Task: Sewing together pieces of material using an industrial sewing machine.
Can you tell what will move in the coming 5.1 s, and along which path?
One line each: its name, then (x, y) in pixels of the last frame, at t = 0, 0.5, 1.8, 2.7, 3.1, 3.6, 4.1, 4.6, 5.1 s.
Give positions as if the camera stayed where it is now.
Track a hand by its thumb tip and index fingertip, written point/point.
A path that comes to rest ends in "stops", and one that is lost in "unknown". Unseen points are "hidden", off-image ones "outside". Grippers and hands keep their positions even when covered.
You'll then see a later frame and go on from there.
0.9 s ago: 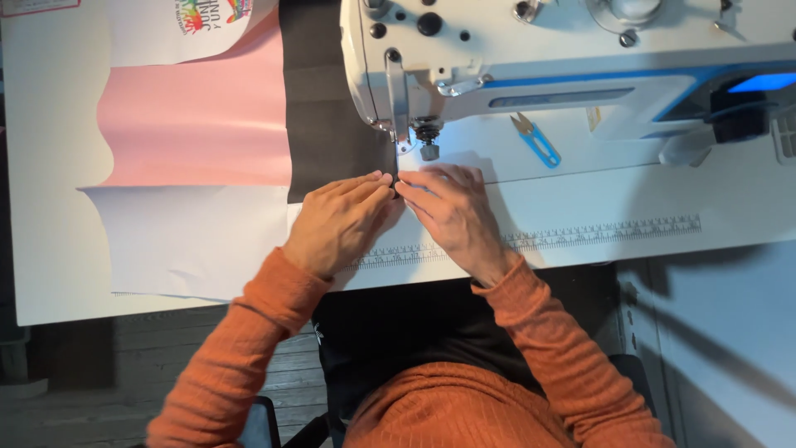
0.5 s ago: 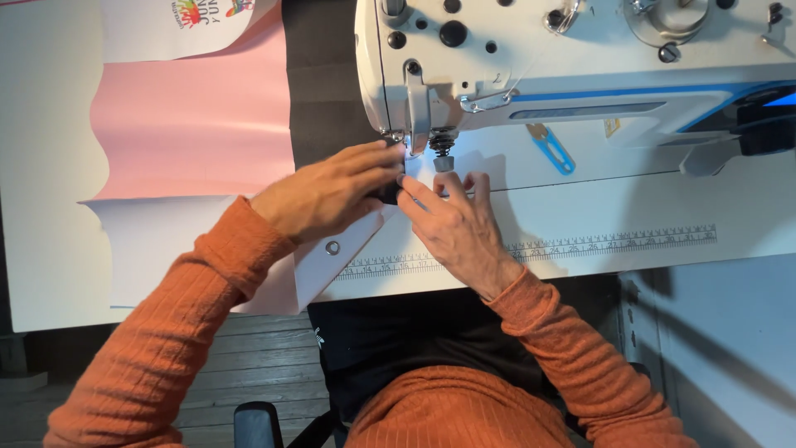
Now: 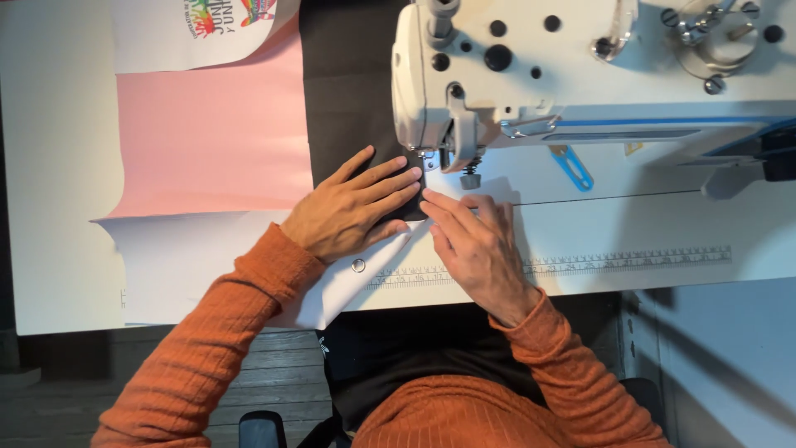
pink, white and black fabric piece: (255, 156) (253, 144) (237, 93) (248, 92) (254, 92) (255, 94) (253, 90) (250, 96) (239, 97)
left hand: (408, 229)/(413, 186) (406, 237)/(413, 187) (402, 194)/(411, 165) (398, 188)/(414, 165) (398, 179)/(403, 167) (400, 181)/(393, 174) (394, 189)/(407, 166) stops
right hand: (434, 234)/(426, 204) (429, 233)/(425, 202) (424, 201)/(427, 155) (520, 216)/(524, 194) (430, 209)/(434, 171) (417, 209)/(425, 168) (417, 211)/(427, 170) (420, 216)/(424, 166) (610, 207)/(640, 186)

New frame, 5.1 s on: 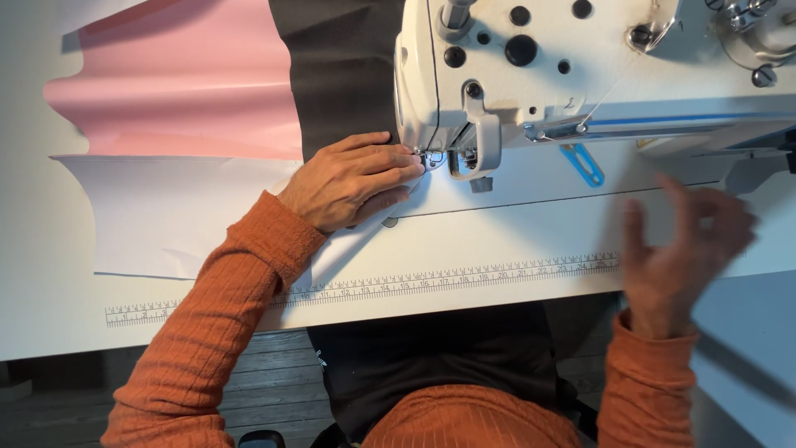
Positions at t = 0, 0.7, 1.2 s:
right hand: (628, 211)/(661, 189) (667, 207)/(736, 173) (673, 221)/(695, 197)

